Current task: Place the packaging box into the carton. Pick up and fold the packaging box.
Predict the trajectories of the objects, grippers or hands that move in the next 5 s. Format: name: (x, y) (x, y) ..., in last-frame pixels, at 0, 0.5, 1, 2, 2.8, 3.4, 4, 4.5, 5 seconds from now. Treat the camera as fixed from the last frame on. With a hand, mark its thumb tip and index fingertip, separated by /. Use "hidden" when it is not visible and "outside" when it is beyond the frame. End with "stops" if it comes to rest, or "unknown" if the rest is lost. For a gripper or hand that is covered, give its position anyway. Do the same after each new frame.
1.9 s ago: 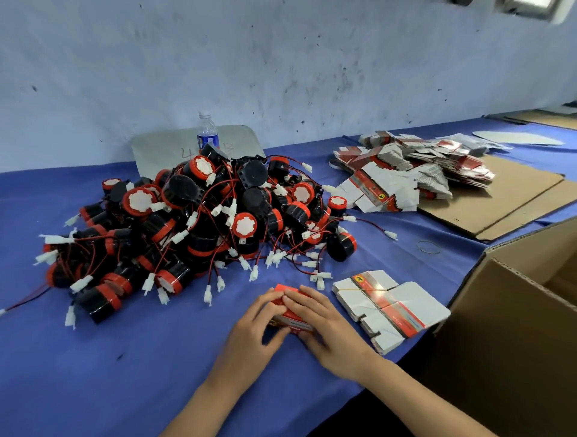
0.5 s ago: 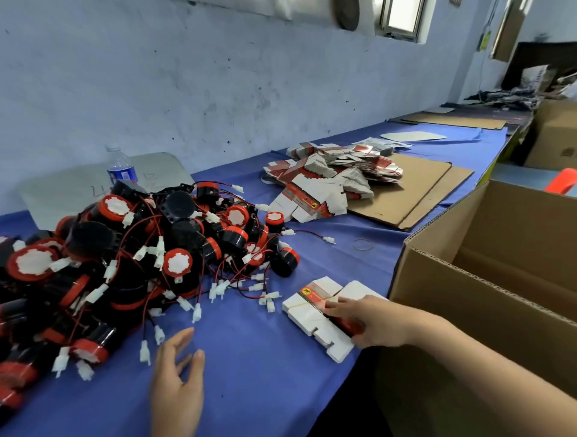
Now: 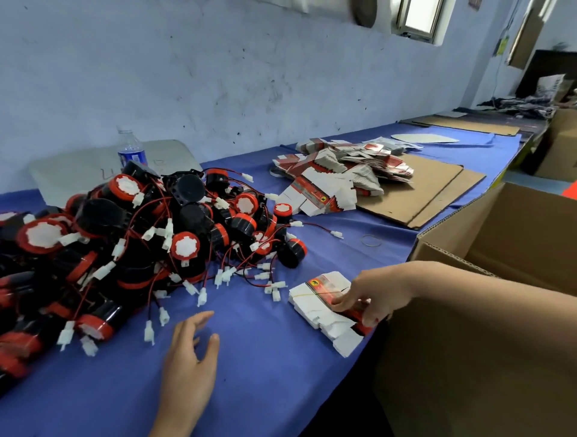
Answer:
red and white packaging box: (332, 308) (320, 300) (310, 244) (249, 267) (231, 267) (236, 279) (242, 290) (256, 305) (254, 304)
left hand: (215, 334)/(218, 312) (331, 342)/(340, 309) (277, 281)/(287, 280) (209, 283)/(235, 272) (245, 285)/(222, 258) (232, 286)/(231, 263) (232, 283)/(239, 268) (250, 292)/(241, 252) (254, 290)/(259, 257)
right hand: (361, 319)/(330, 307) (319, 296)/(312, 282) (340, 223)/(340, 217) (241, 291)/(278, 245) (236, 291)/(235, 258) (233, 298)/(260, 246) (234, 296)/(243, 281) (265, 293)/(252, 268) (263, 285)/(244, 281)

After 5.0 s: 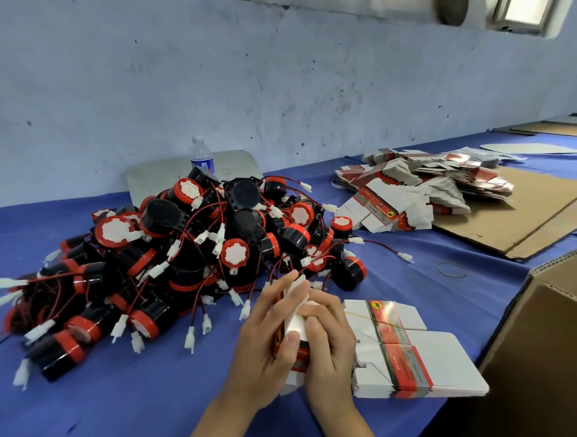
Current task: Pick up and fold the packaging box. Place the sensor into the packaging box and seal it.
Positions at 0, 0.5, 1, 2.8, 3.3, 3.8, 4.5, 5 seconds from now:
red and white packaging box: (294, 333) (298, 337) (295, 336) hidden (231, 323) (231, 323) (260, 335) (289, 333)
black and red wired sensor: (151, 318) (151, 318) (151, 318) (138, 301) (256, 318) (273, 310) (309, 298) (284, 314)
left hand: (297, 315)/(307, 275) (293, 313)/(304, 317) (285, 314)/(298, 319) (156, 292)/(114, 283) (272, 331)/(244, 282) (249, 326)/(250, 271) (274, 340)/(232, 271) (302, 352)/(246, 277)
right hand: (309, 310)/(286, 301) (323, 318)/(316, 293) (316, 317)/(314, 292) unknown

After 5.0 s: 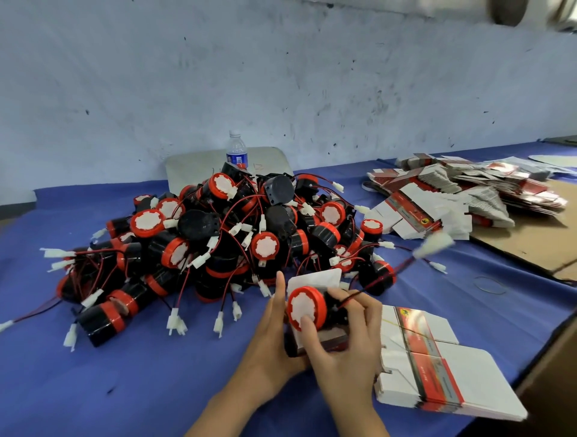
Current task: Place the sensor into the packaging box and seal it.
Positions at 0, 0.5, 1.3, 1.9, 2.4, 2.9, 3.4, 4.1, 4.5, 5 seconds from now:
red and white packaging box: (316, 329) (318, 320) (316, 319) (312, 315) (315, 318) stops
black and red wired sensor: (313, 309) (318, 325) (314, 315) (310, 323) (309, 319) (308, 317) (310, 317) (319, 314) (313, 315) hidden
left hand: (326, 350)/(276, 270) (326, 353)/(297, 279) (327, 351)/(297, 281) (321, 345)/(308, 288) (315, 328)/(318, 320) (317, 326)/(317, 321) (319, 327)/(319, 322) (318, 331)/(305, 279) (312, 342)/(323, 320) (316, 329)/(330, 301)
right hand: (308, 314)/(330, 286) (313, 310)/(319, 309) (327, 304)/(351, 283) (318, 304)/(319, 301) (327, 278)/(323, 271) (333, 281)/(332, 270) (321, 300)/(321, 304) (341, 300)/(338, 273) (338, 304)/(337, 290) (319, 327)/(320, 322)

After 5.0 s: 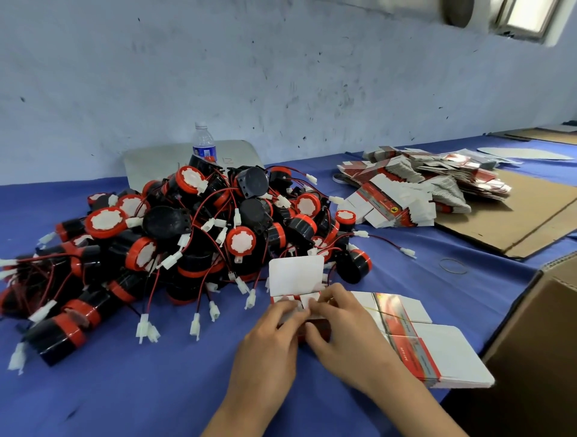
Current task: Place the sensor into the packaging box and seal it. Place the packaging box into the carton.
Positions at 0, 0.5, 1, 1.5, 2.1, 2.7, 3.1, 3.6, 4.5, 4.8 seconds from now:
red and white packaging box: (300, 311) (310, 321) (302, 325) (303, 324) (309, 324) (313, 325) (314, 325) (315, 323) outside hidden
left hand: (298, 322)/(312, 293) (310, 331)/(314, 325) (304, 321)/(289, 305) (284, 315)/(291, 311) (285, 318)/(293, 316) (289, 319)/(299, 319) (296, 324)/(296, 322) (295, 334)/(297, 326) (287, 321)/(277, 273) (283, 318)/(275, 275)
right hand: (302, 320)/(303, 314) (305, 266)/(291, 276) (298, 318)/(288, 295) (308, 324)/(287, 293) (328, 329)/(288, 301) (333, 335)/(307, 304) (331, 330)/(325, 322) (323, 346)/(322, 326) outside (392, 363)/(380, 296)

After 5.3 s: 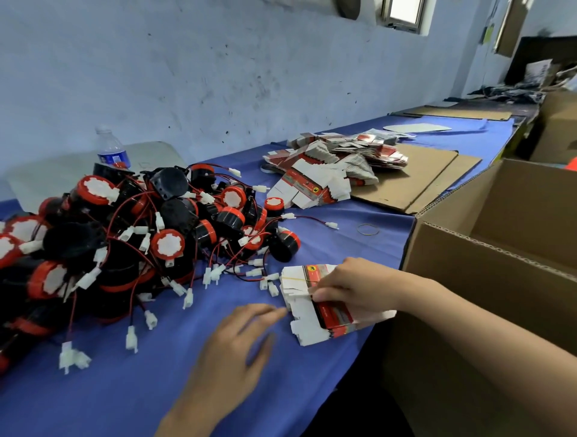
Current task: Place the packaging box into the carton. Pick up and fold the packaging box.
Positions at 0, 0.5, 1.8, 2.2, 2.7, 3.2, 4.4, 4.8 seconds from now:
red and white packaging box: (332, 300) (321, 279) (243, 286) (258, 282) (241, 280) (250, 275) (250, 309) (247, 313)
banded stack of flat packaging boxes: (330, 307) (320, 300) (334, 311) stops
left hand: (275, 331)/(288, 307) (304, 359)/(313, 315) (245, 319)/(181, 271) (269, 330)/(211, 280) (256, 321)/(180, 277) (253, 331)/(209, 285) (254, 328)/(186, 264) (252, 331)/(186, 264)
right hand: (310, 293)/(310, 289) (324, 240)/(326, 243) (237, 290)/(271, 239) (237, 281)/(293, 224) (220, 278)/(266, 229) (221, 283)/(266, 214) (232, 307)/(235, 299) (245, 297)/(242, 233)

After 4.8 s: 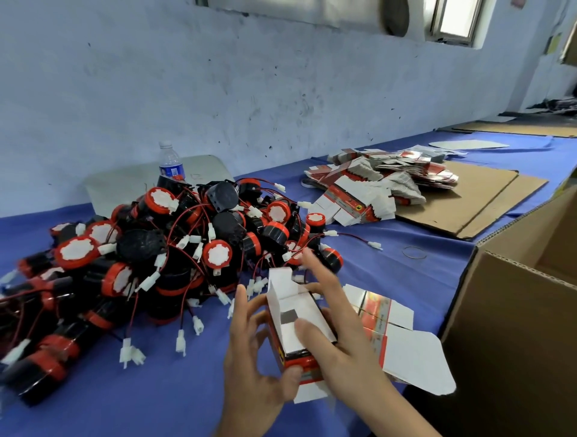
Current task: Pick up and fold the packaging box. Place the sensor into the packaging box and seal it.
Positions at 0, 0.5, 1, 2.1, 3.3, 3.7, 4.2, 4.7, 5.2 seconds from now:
red and white packaging box: (300, 333) (304, 335) (299, 347) (271, 318) (276, 342) (276, 342) (276, 342) (276, 342) (275, 333)
black and red wired sensor: (327, 259) (327, 259) (327, 259) (327, 259) (366, 188) (303, 248) (288, 284) (270, 324) (284, 310)
left hand: (303, 353)/(241, 277) (300, 348)/(297, 308) (302, 357)/(291, 333) (259, 319)/(257, 308) (259, 310)/(247, 326) (282, 330)/(203, 272) unknown
right hand: (296, 316)/(297, 252) (322, 297)/(306, 285) (328, 296)/(306, 287) (281, 281)/(272, 297) (366, 182)/(375, 181) (315, 232)/(287, 232) unknown

